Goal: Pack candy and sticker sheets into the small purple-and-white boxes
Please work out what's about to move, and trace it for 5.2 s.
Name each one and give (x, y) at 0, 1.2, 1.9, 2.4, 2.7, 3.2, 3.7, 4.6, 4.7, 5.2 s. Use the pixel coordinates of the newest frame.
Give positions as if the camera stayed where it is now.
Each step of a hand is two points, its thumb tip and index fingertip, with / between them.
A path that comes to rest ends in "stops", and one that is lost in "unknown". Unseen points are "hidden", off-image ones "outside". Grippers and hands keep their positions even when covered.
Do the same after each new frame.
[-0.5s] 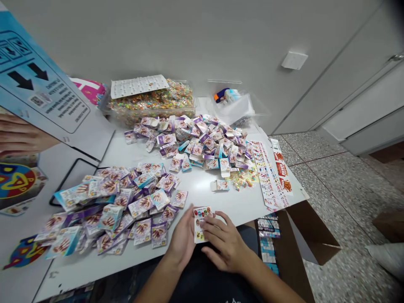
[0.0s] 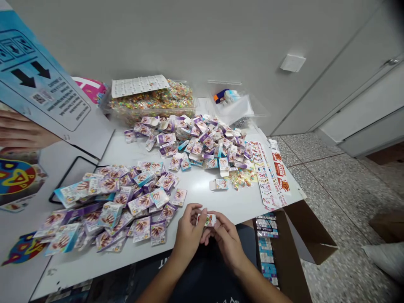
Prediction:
nail sticker sheet: (206, 220) (238, 196) (230, 199) (230, 204) (226, 203) (227, 201) (215, 212) (209, 207) (213, 209) hidden
small blue-and-white box: (219, 184) (221, 195) (216, 219) (218, 221) (212, 210) (212, 208) (208, 216) (205, 212) (209, 215) (204, 213)
left hand: (206, 211)/(206, 213) (228, 204)/(224, 189) (213, 203)/(222, 213) (228, 225)/(230, 224) (221, 205)/(216, 213) (226, 211)/(217, 202) (221, 216)/(216, 219) (216, 211)/(215, 208) (220, 215)/(218, 214) (213, 211)/(208, 216)
right hand: (213, 220)/(205, 217) (234, 198)/(232, 194) (225, 195)/(227, 188) (222, 200)/(228, 198) (225, 192)/(233, 196) (239, 186)/(233, 195) (218, 206)/(220, 207) (218, 208)/(208, 202) (219, 204)/(215, 203) (215, 213)/(210, 211)

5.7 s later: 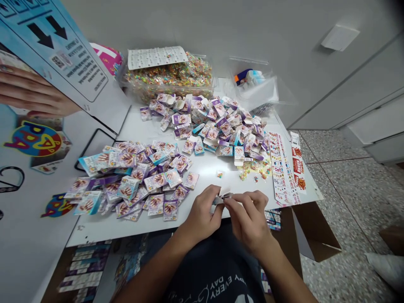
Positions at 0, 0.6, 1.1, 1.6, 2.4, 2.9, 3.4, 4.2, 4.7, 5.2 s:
small blue-and-white box: (220, 200) (220, 206) (218, 208) (217, 209) (213, 229) (212, 221) (212, 217) (213, 218) (214, 217) (219, 220)
left hand: (221, 201)/(225, 198) (224, 209)/(230, 206) (227, 211)/(221, 214) (230, 221)/(221, 214) (222, 244)/(217, 234) (224, 232)/(219, 225) (206, 213)/(222, 212) (209, 200)/(216, 205) (215, 203)/(217, 210) (226, 220)/(225, 202)
right hand: (231, 206)/(224, 201) (233, 207)/(224, 205) (231, 209)/(228, 211) (232, 219)/(222, 217) (225, 230)/(217, 229) (226, 231)/(211, 222) (229, 228)/(219, 219) (218, 210)/(215, 206) (219, 211)/(219, 216) (230, 215)/(225, 206)

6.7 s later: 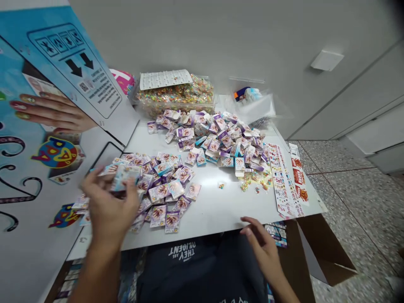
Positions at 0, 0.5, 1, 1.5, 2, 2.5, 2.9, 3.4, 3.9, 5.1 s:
small clear candy packet: (222, 186) (222, 186) (222, 186) (222, 186) (222, 186) (222, 186) (222, 186) (222, 186) (222, 186) (235, 221)
nail sticker sheet: hidden (282, 184) (282, 182) (306, 193) (220, 245) (221, 227) (288, 181) (276, 177) (282, 198) (244, 213)
small purple-and-white box: hidden hidden hidden hidden hidden hidden hidden hidden (207, 156) (222, 229)
right hand: (247, 230)/(244, 219) (287, 178)/(286, 174) (276, 172)/(276, 169) (319, 195)/(318, 194) (219, 281)/(217, 238) (229, 240)/(223, 219) (289, 188)/(282, 179) (279, 175)/(273, 176) (284, 188)/(277, 192) (248, 216)/(246, 207)

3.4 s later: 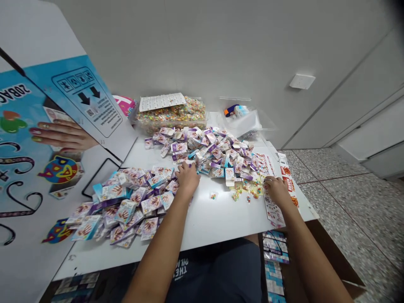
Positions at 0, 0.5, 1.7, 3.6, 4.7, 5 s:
small clear candy packet: (213, 196) (213, 196) (225, 230) hidden hidden hidden
nail sticker sheet: (266, 185) (268, 204) (229, 219) hidden hidden hidden
small purple-and-white box: hidden (198, 167) (209, 237) (202, 232) (203, 223) (201, 231)
left hand: (199, 175)/(194, 166) (203, 170)/(201, 170) (212, 235)/(216, 240) (200, 218)/(204, 214) (204, 218)/(207, 225) (204, 221)/(206, 227)
right hand: (268, 183)/(263, 185) (269, 194)/(263, 199) (231, 222)/(229, 213) (207, 228)/(202, 223) (207, 223)/(207, 224) (206, 227)/(204, 228)

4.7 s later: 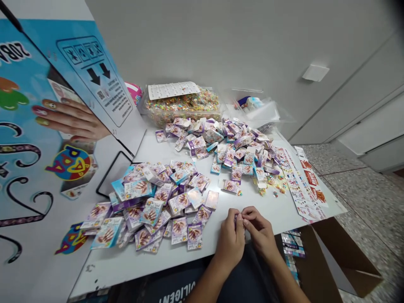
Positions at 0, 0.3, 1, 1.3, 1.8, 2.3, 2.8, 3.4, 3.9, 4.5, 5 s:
small purple-and-white box: (239, 221) (238, 229) (155, 185) hidden hidden hidden hidden hidden hidden hidden hidden
nail sticker sheet: hidden hidden (305, 184) (305, 184) (305, 170) (277, 235) (259, 225) (253, 188) (261, 194) (261, 202) (258, 214)
small purple-and-white box: (231, 187) (231, 187) (231, 187) (231, 187) (231, 187) (231, 187) (231, 187) (235, 186) (240, 203) (238, 221) (230, 216)
small clear candy packet: hidden hidden hidden hidden hidden hidden hidden hidden hidden (260, 217) (262, 230)
left hand: (240, 215)/(243, 222) (242, 218)/(242, 225) (182, 192)/(173, 182) (190, 195)/(175, 178) (251, 254)/(252, 236) (261, 213)/(268, 223) (267, 222)/(262, 234) (235, 200)/(239, 188) (247, 203)/(242, 201) (242, 222)/(237, 218) (244, 209)/(234, 203)
right hand: (244, 220)/(243, 222) (244, 224)/(241, 226) (286, 213)/(282, 209) (302, 177)/(300, 175) (306, 164)/(301, 169) (281, 236)/(269, 228) (260, 228)/(256, 224) (251, 198)/(244, 188) (256, 198)/(255, 202) (261, 201)/(262, 209) (259, 221)/(257, 221)

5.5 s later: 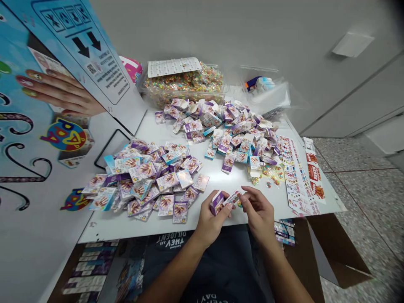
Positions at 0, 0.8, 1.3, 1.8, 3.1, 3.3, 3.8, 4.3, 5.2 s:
small purple-and-white box: (218, 203) (227, 210) (234, 215) (226, 212) (223, 217) (225, 217) (225, 213) (225, 214) (137, 171)
left hand: (234, 202)/(229, 199) (237, 215)/(232, 201) (244, 227)/(241, 211) (223, 202)/(230, 205) (222, 201)/(226, 203) (225, 202)/(229, 205) (225, 204)/(227, 200) (224, 205)/(226, 202) (148, 178)/(136, 167)
right hand: (242, 198)/(242, 190) (245, 191)/(246, 186) (237, 203)/(236, 198) (232, 214)/(228, 202) (226, 212)/(221, 212) (229, 209)/(227, 208) (231, 211)/(225, 205) (231, 211)/(228, 208) (270, 197)/(271, 192)

